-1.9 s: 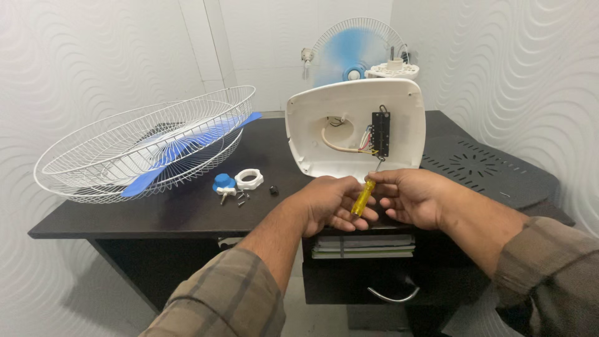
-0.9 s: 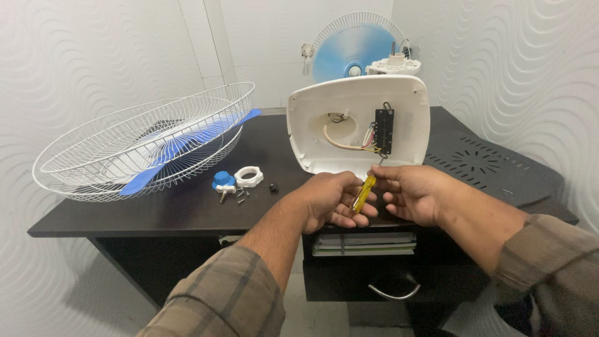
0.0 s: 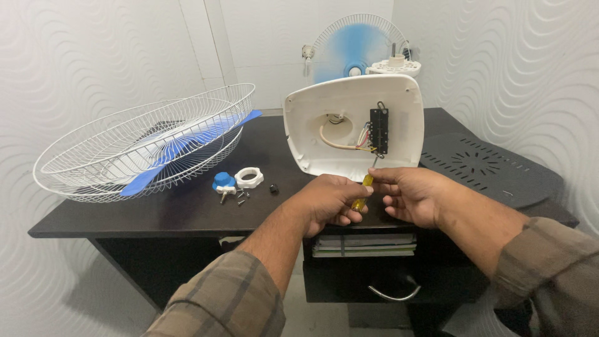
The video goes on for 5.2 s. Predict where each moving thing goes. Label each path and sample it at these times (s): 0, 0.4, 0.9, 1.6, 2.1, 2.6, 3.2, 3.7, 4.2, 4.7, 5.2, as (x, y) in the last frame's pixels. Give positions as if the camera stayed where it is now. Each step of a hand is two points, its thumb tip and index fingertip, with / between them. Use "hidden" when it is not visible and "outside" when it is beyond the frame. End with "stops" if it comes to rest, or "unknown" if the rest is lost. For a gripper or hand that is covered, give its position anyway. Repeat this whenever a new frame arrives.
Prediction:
left hand: (369, 191)/(366, 199) (368, 192)/(367, 199) (369, 192)/(370, 199) (369, 190)/(372, 199) (370, 191)/(375, 195) (378, 188)/(368, 195) (348, 173)/(357, 187) (368, 174)/(364, 183) (368, 183)/(356, 180) (366, 187)/(360, 182) (364, 184)/(366, 188)
right hand: (371, 172)/(372, 181) (371, 172)/(373, 181) (371, 172)/(374, 182) (376, 174)/(376, 188) (395, 161)/(398, 153) (397, 166)/(392, 156) stops

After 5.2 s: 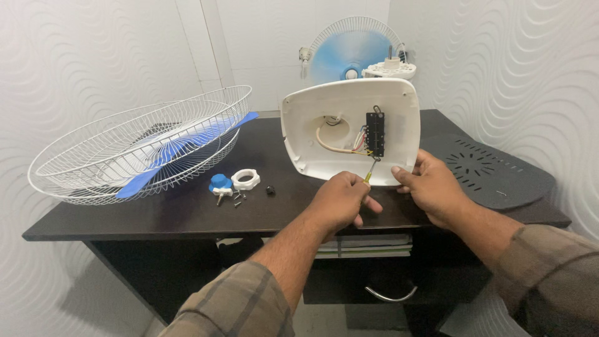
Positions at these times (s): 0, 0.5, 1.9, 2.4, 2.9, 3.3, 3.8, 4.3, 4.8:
yellow-handled screwdriver: (366, 180) (367, 179) (366, 171) (367, 180) (361, 182) (363, 177) (358, 178) (363, 174) (350, 179)
left hand: (363, 187)/(366, 191) (367, 186)/(372, 195) (362, 189)/(360, 188) (373, 185)/(370, 197) (357, 180)/(366, 193) (361, 179)/(355, 202) (367, 178)/(355, 179) (365, 182)/(356, 179) (354, 181)/(343, 186)

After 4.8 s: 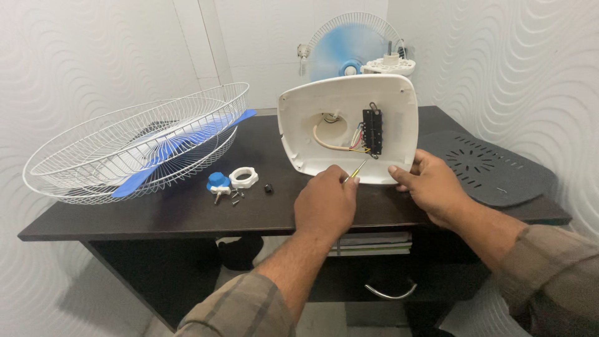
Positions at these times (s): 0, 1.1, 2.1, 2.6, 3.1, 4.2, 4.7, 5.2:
yellow-handled screwdriver: (351, 177) (290, 187) (204, 193) (210, 188) (190, 202) stops
white fan base with motor: (348, 127) (336, 143) (336, 143) (336, 143) (336, 143) (357, 130) stops
left hand: (356, 179)/(345, 183) (287, 202)/(280, 189) (186, 216)/(188, 194) (216, 208)/(193, 187) (324, 187)/(307, 166) (338, 146)/(310, 139) (343, 143)/(327, 125) (336, 146)/(315, 136)
right hand: (389, 168)/(388, 160) (324, 214)/(343, 216) (279, 214)/(293, 201) (288, 207)/(299, 200) (342, 196)/(355, 195) (398, 171)/(390, 153) stops

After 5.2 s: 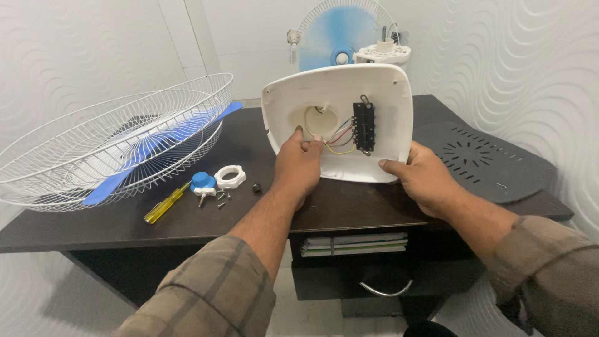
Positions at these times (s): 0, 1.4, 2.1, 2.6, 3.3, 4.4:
black vented base cover: (478, 161) (467, 159) (442, 159) (442, 161) (473, 140) (377, 146)
left hand: (319, 140)/(299, 129) (321, 167)/(315, 170) (321, 168)/(315, 171) (320, 168)/(314, 170) (318, 169)/(313, 173) (307, 163)/(309, 159)
right hand: (382, 162)/(376, 149) (422, 167)/(452, 155) (464, 165)/(490, 151) (463, 167)/(505, 170) (542, 140)/(538, 157) (431, 104)/(449, 79)

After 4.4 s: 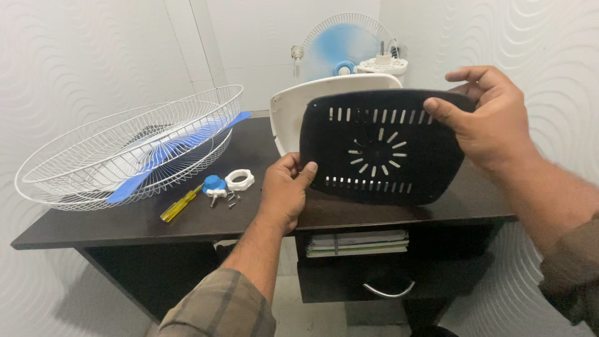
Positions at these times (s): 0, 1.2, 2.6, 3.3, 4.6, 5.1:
white fan base with motor: (332, 103) (353, 123) (372, 119) (375, 126) stops
black vented base cover: (382, 147) (356, 132) (373, 126) (374, 133) stops
left hand: (315, 164)/(317, 161) (326, 165)/(289, 141) (338, 176)/(285, 133) (331, 170)/(294, 132) (314, 151)/(308, 150) (320, 158)/(310, 146)
right hand: (433, 109)/(449, 86) (404, 163)/(428, 140) (416, 150)/(460, 115) (417, 154)/(437, 139) (435, 138)/(417, 133) (437, 138)/(418, 133)

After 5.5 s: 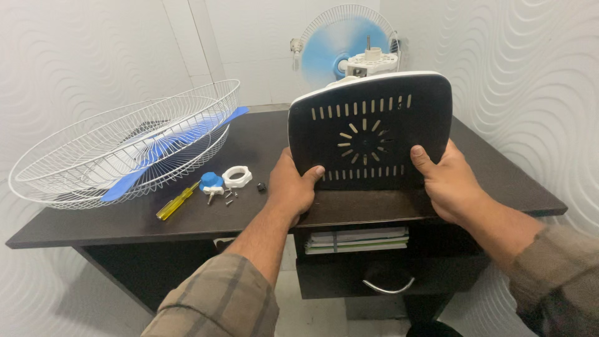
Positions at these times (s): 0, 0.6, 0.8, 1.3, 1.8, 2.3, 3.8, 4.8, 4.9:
left hand: (320, 170)/(303, 154) (291, 116)/(295, 111) (289, 106)/(300, 107) (309, 143)/(303, 134) (313, 148)/(304, 140) (309, 154)/(302, 138) (289, 148)/(279, 155) (222, 210)/(217, 209) (226, 213)/(223, 208)
right hand: (413, 147)/(411, 135) (437, 103)/(417, 110) (435, 87)/(413, 92) (428, 128)/(422, 115) (415, 150)/(421, 138) (413, 146)/(413, 139) (430, 141)/(469, 114) (270, 222)/(276, 214) (270, 214)/(275, 208)

